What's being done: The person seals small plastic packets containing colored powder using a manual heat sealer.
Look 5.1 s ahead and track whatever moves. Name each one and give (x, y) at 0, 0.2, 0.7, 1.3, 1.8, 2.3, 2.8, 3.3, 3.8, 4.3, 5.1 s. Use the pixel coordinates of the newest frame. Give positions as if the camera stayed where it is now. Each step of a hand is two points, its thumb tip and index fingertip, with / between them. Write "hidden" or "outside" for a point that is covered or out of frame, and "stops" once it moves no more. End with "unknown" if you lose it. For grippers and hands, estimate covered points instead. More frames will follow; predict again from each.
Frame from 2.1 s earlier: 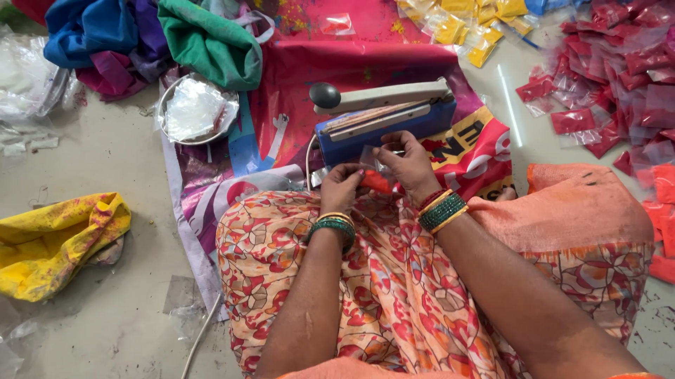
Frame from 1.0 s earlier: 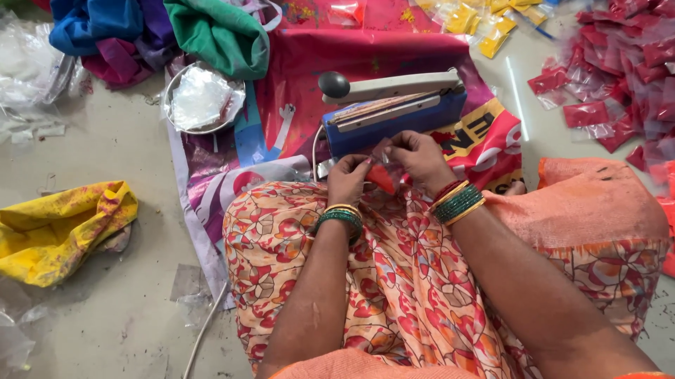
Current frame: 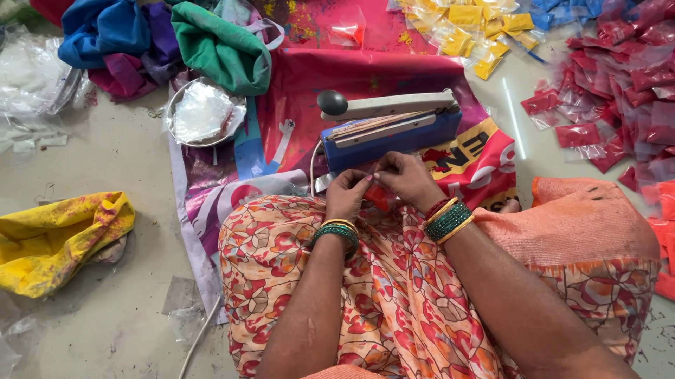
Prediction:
small packet of orange powder: (377, 194) (374, 185) (370, 179) (369, 177) (368, 185) (370, 176) (372, 173) (363, 173) (362, 176) (367, 177) (367, 187)
left hand: (371, 175)/(369, 177) (364, 171)/(364, 170) (355, 168)/(355, 165) (357, 171)/(355, 170) (356, 171)/(354, 169) (353, 168)/(352, 167) (353, 169)/(352, 166) (346, 166)/(344, 163) (349, 168)/(347, 166) (348, 165)/(348, 166) (345, 171)/(355, 172)
right hand: (377, 174)/(378, 171) (382, 155)/(384, 148) (388, 169)/(388, 171) (385, 166)/(388, 164) (373, 177)/(378, 175) (387, 163)/(387, 164) (382, 166)/(382, 166) (380, 167)/(380, 167) (380, 167)/(380, 166) (384, 159)/(382, 157) (385, 182)/(369, 174)

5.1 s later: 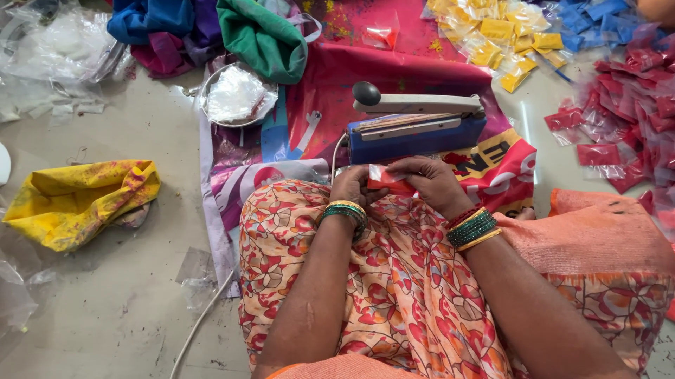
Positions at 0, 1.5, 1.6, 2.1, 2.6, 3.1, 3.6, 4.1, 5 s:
small packet of orange powder: (388, 181) (384, 186) (382, 182) (378, 178) (393, 173) (412, 169) (387, 176) (396, 173) hidden
clear plastic pouch: hidden hidden hidden hidden (261, 106) (323, 133) (362, 155) (376, 153) (378, 165)
clear plastic pouch: hidden hidden hidden hidden (261, 106) (322, 131) (358, 153) (318, 138) (327, 141)
left hand: (368, 164)/(377, 166) (244, 111)/(236, 98) (247, 111)/(232, 88) (237, 105)/(233, 106) (250, 89)/(241, 102) (313, 127)/(302, 136) (357, 153)/(354, 145) (310, 141)/(308, 146) (389, 165)/(376, 175)
right hand: (406, 177)/(392, 168) (387, 183)/(387, 180) (385, 180)/(385, 177) (381, 175)/(380, 174) (399, 171)/(400, 166) (418, 168)/(413, 149) (400, 153)/(385, 160) (395, 164)/(393, 166) (397, 169)/(397, 166)

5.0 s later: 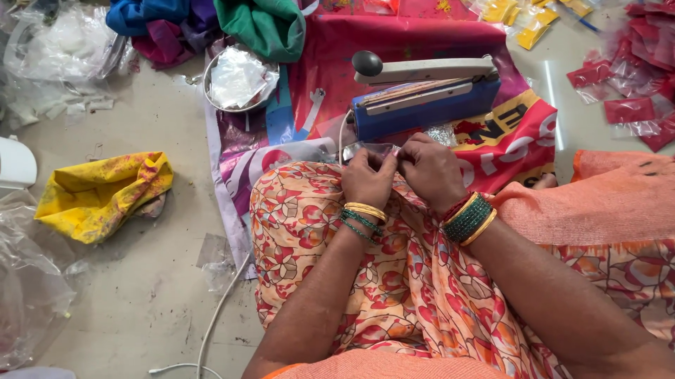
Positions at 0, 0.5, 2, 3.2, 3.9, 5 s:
small packet of orange powder: hidden hidden (387, 144) (395, 164) (387, 157) (393, 145)
clear plastic pouch: (382, 154) (382, 148) (381, 161) (391, 165) (387, 159) (391, 144)
left hand: (394, 153)/(381, 164) (386, 155)/(382, 161) (375, 159)/(377, 148) (389, 167)/(382, 152) (383, 157)/(377, 140) (393, 154)/(396, 140)
right hand: (402, 157)/(402, 154) (396, 162)/(395, 159) (392, 146)/(396, 137) (395, 163)/(398, 152) (398, 163)/(392, 155) (410, 134)/(416, 131)

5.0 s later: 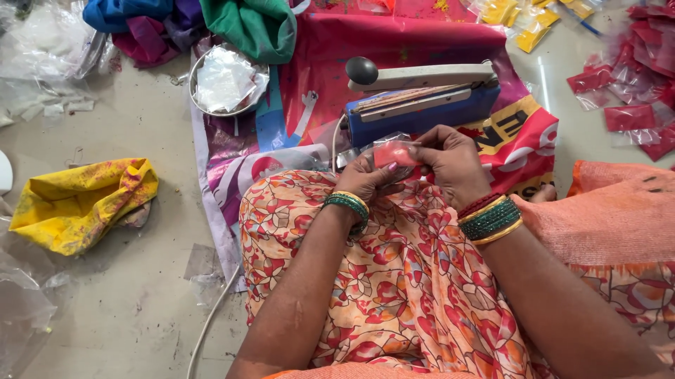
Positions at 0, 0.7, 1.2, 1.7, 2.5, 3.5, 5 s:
small packet of orange powder: (394, 155) (400, 148) (382, 163) (378, 166) (393, 178) (393, 171) (395, 173)
clear plastic pouch: (392, 154) (396, 147) (381, 163) (378, 167) (392, 177) (393, 169) (394, 170)
left hand: (394, 164)/(397, 149) (361, 162)/(355, 141) (372, 146)/(370, 154) (364, 143)/(379, 155) (386, 165)/(387, 163) (376, 156)/(378, 154) (388, 163)/(386, 155)
right hand: (412, 145)/(418, 142) (420, 143)/(419, 137) (386, 176)/(383, 151) (393, 177)/(389, 160) (393, 169)/(395, 159) (423, 170)/(412, 147) (408, 164)/(406, 162)

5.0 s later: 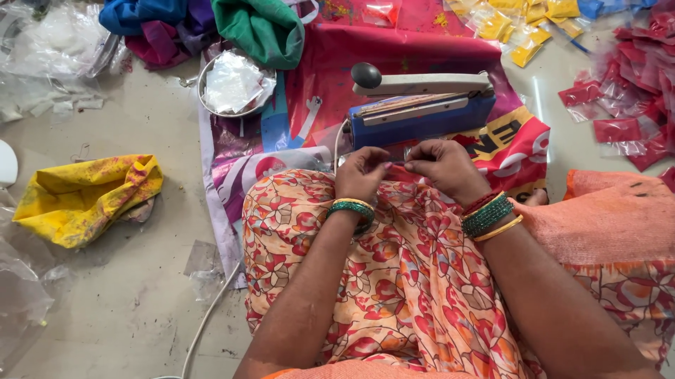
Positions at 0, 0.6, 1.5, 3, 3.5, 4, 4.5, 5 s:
left hand: (389, 163)/(387, 155) (381, 167)/(380, 163) (378, 163)/(376, 163) (392, 165)/(393, 161) (395, 165)/(395, 163) (392, 162)/(391, 159) stops
right hand: (409, 165)/(407, 162) (404, 165)/(404, 163) (407, 163)/(400, 158) (398, 166)/(401, 162) (405, 162)/(408, 160) (409, 156)/(412, 153) (407, 154)/(404, 144) (402, 158)/(394, 148)

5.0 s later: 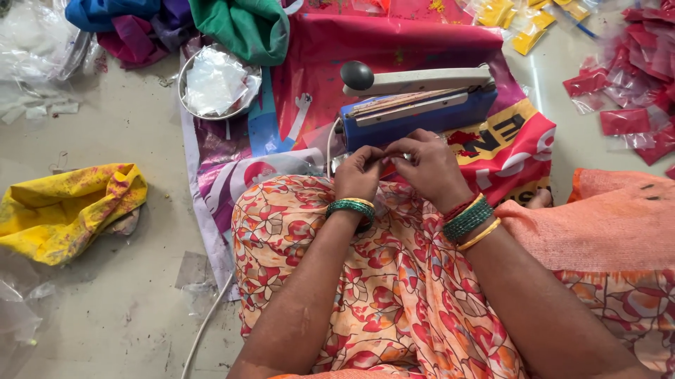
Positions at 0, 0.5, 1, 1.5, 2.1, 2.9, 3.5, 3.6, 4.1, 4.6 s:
small packet of orange powder: (387, 166) hidden hidden hidden (393, 159) (393, 166) (402, 170) (404, 172) (396, 158) (396, 154)
clear plastic pouch: (386, 168) hidden hidden hidden (391, 174) (394, 179) (403, 184) (403, 187) (399, 177) (397, 165)
left hand: (384, 159)/(384, 155) (385, 166)/(388, 158) (400, 168)/(401, 168) (402, 174)/(404, 168) (387, 150)/(388, 146) (388, 152)/(384, 148) (400, 165)/(396, 161) (397, 165)/(392, 161) (391, 151)/(389, 149) (387, 152)/(385, 150)
right hand: (395, 158)/(387, 148) (397, 166)/(395, 160) (410, 163)/(412, 160) (411, 161)/(413, 160) (404, 154)/(403, 143) (400, 157)/(401, 153) (408, 160)/(412, 158) (414, 158)/(419, 154) (420, 174)/(413, 125) (436, 184)/(445, 143)

